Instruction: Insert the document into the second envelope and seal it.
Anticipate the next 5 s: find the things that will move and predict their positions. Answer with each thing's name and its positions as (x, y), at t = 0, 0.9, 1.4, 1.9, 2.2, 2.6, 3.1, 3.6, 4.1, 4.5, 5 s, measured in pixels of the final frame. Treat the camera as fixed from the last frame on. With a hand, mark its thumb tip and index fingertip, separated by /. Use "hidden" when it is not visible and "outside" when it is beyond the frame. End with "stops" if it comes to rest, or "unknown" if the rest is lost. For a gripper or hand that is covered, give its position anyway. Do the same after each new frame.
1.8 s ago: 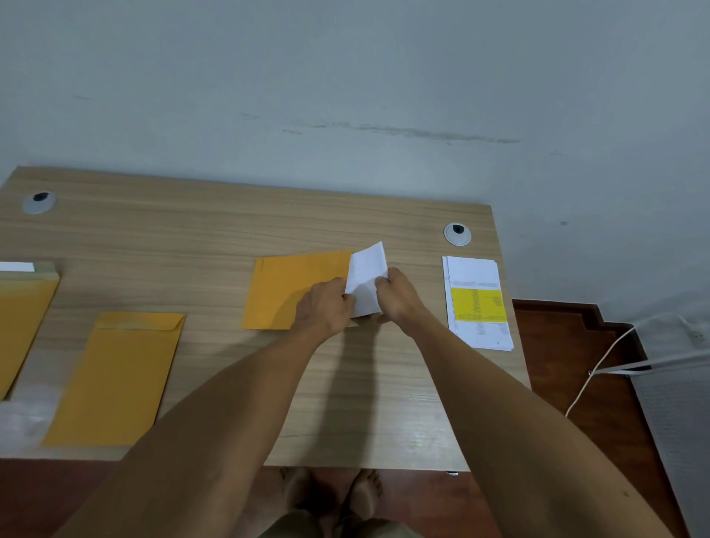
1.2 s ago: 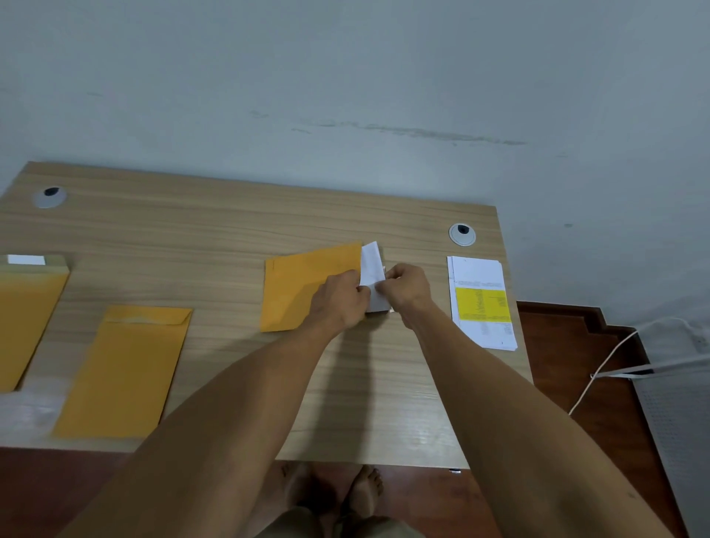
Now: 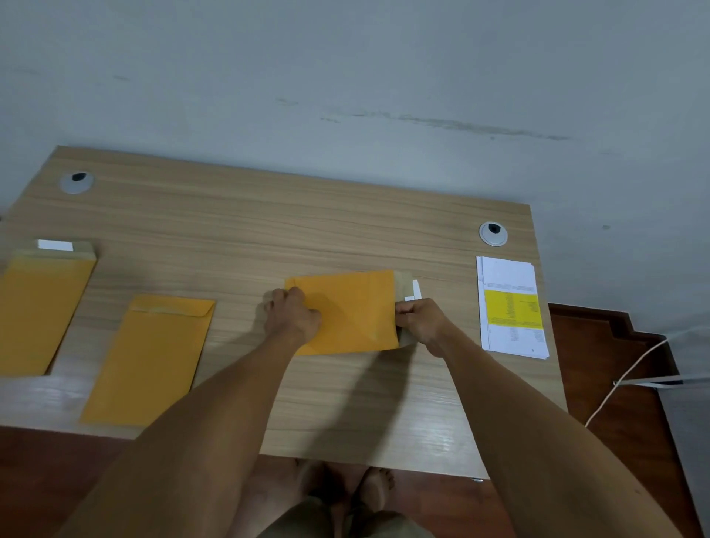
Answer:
yellow envelope: (345, 312) (331, 345) (330, 343) (335, 341) (336, 338) (336, 340) (334, 344) stops
white adhesive backing strip: (409, 303) (362, 285) (345, 278) (343, 269) (344, 269) (360, 266) (427, 290) stops
left hand: (311, 313)/(302, 300) (324, 295)/(317, 270) (317, 280)/(308, 283) (333, 268)/(310, 266) (341, 262)/(320, 262) (331, 273)/(333, 272) (319, 280)/(322, 273) (318, 301)/(325, 268) (311, 299)/(334, 284) (311, 303)/(332, 290) (318, 309)/(327, 297)
right hand: (394, 321)/(382, 315) (375, 298)/(367, 267) (355, 304)/(354, 294) (339, 275)/(341, 269) (341, 269)/(342, 266) (369, 265)/(364, 272) (449, 297)/(441, 299) (401, 281)/(411, 262) (357, 296)/(346, 288) (351, 310)/(337, 293) (363, 319)/(357, 301)

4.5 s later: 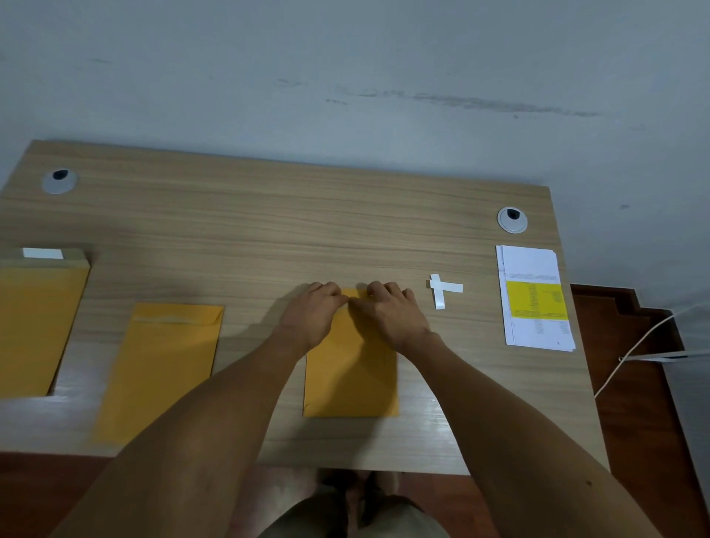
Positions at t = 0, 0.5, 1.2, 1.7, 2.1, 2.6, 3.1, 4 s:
yellow envelope: (352, 352) (352, 352) (351, 358) (320, 382) (232, 388) (171, 377) (168, 375) (163, 368)
left hand: (327, 306)/(348, 290) (336, 311)/(342, 297) (309, 348)/(305, 352) (275, 376)/(272, 363) (183, 385)/(182, 368) (119, 373)/(128, 356) (126, 371)/(131, 354) (92, 355)/(95, 348)
right hand: (370, 311)/(353, 293) (383, 319)/(374, 300) (398, 345)/(401, 348) (364, 376)/(361, 374) (285, 382)/(279, 377) (224, 376)/(230, 355) (218, 384)/(212, 368) (197, 350)/(211, 335)

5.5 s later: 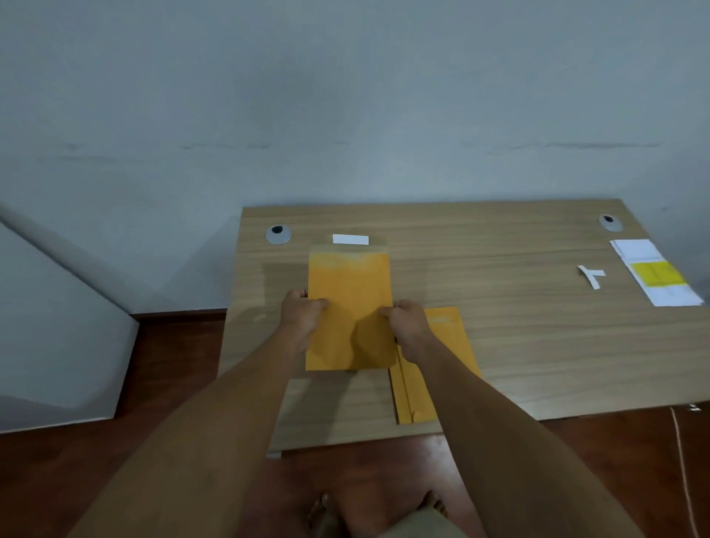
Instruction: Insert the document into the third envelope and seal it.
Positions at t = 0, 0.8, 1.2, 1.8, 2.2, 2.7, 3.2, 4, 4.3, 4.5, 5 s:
yellow envelope: (349, 306) (530, 277) (561, 297) (545, 275) (534, 302) stops
white adhesive backing strip: (351, 240) (526, 210) (572, 239) (595, 259) (581, 294) stops
left hand: (329, 300)/(321, 300) (527, 264)/(516, 259) (567, 279)/(556, 271) (528, 280)/(503, 270) (511, 300)/(499, 292) (502, 301)/(501, 304) (566, 277)/(543, 270) (663, 271)/(640, 267) (661, 273)/(636, 271) (658, 278)/(647, 274) (655, 281)/(643, 272)
right hand: (380, 309)/(397, 316) (575, 250)/(575, 244) (600, 245)/(597, 251) (608, 267)/(603, 272) (589, 299)/(588, 299) (590, 300)/(589, 297) (631, 297)/(625, 293) (705, 277)/(695, 273) (695, 274)/(690, 276) (687, 272)/(683, 274) (682, 270)/(681, 273)

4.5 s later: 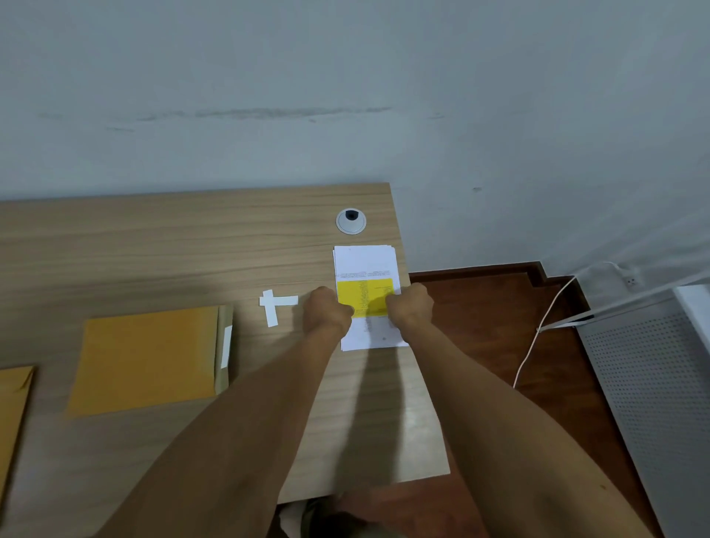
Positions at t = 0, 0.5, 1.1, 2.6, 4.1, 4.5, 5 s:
yellow envelope: (149, 358) (149, 358) (149, 358) (149, 358) (149, 358) (150, 358) (161, 345)
white document with yellow band: (367, 297) (368, 297) (368, 297) (345, 253) (253, 295) (274, 310) (281, 334)
white adhesive backing strip: (226, 346) (226, 346) (226, 346) (226, 346) (226, 346) (226, 346) (231, 362)
left hand: (349, 310)/(338, 305) (345, 315)/(337, 301) (340, 314)/(333, 298) (325, 263)/(326, 265) (180, 305)/(172, 285) (219, 358)/(162, 339) (222, 367)/(172, 324)
right hand: (393, 301)/(395, 300) (387, 298)/(394, 299) (381, 291)/(396, 290) (372, 262)/(366, 271) (298, 287)/(293, 289) (315, 301)/(317, 302) (320, 318)/(316, 320)

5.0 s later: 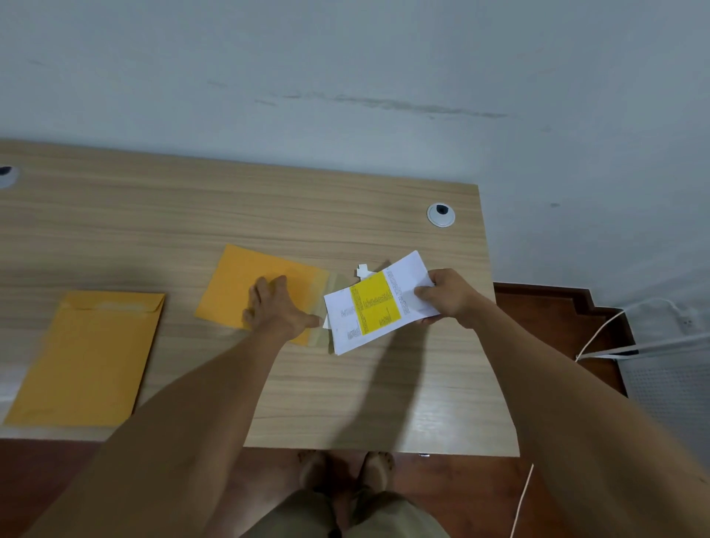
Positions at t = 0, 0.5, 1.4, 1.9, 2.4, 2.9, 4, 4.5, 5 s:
yellow envelope: (267, 295) (271, 293) (293, 296) (287, 292) (310, 285) (293, 318) (306, 350) (310, 351) (309, 345)
white document with yellow band: (379, 303) (368, 292) (360, 285) (359, 288) (356, 279) hidden hidden hidden hidden
white adhesive backing strip: (327, 321) hidden hidden hidden hidden hidden (307, 279) (305, 279) (299, 271)
left hand: (322, 323)/(281, 278) (320, 324)/(296, 293) (338, 300)/(327, 308) (331, 296)/(323, 308) (351, 287)/(341, 300) (294, 305)/(288, 295) (266, 328)/(253, 332) (275, 290)/(276, 286) (284, 275)/(284, 274)
right hand: (422, 292)/(415, 295) (411, 284)/(404, 289) (381, 280)/(383, 285) (384, 294)/(388, 289) (360, 290)/(361, 291) (348, 317)/(345, 316) (326, 326)/(325, 303) (322, 324)/(326, 295) (302, 284)/(303, 272)

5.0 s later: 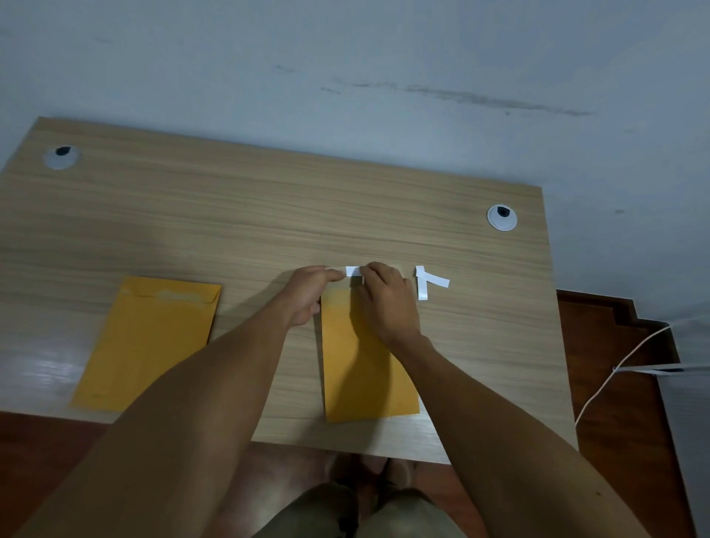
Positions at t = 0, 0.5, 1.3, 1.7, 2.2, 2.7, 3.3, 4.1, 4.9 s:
yellow envelope: (367, 348) (369, 352) (353, 351) (350, 347) (351, 345) (350, 349) (351, 348) (354, 347) (343, 351)
white adhesive backing strip: (358, 271) (359, 273) (433, 284) stops
left hand: (345, 275)/(342, 273) (347, 277)/(349, 281) (323, 280)/(329, 277) (324, 276)/(325, 271) (328, 301)/(330, 269) (327, 293)/(346, 281) (332, 314)/(340, 291) (337, 317)/(330, 286) (302, 344)/(301, 333)
right hand: (364, 286)/(364, 273) (359, 273)/(360, 275) (458, 285)/(451, 289) (459, 290)/(453, 294) (374, 291)/(368, 254) (364, 294)/(349, 286) (374, 308)/(365, 297) (384, 322)/(377, 295) (385, 346)/(388, 345)

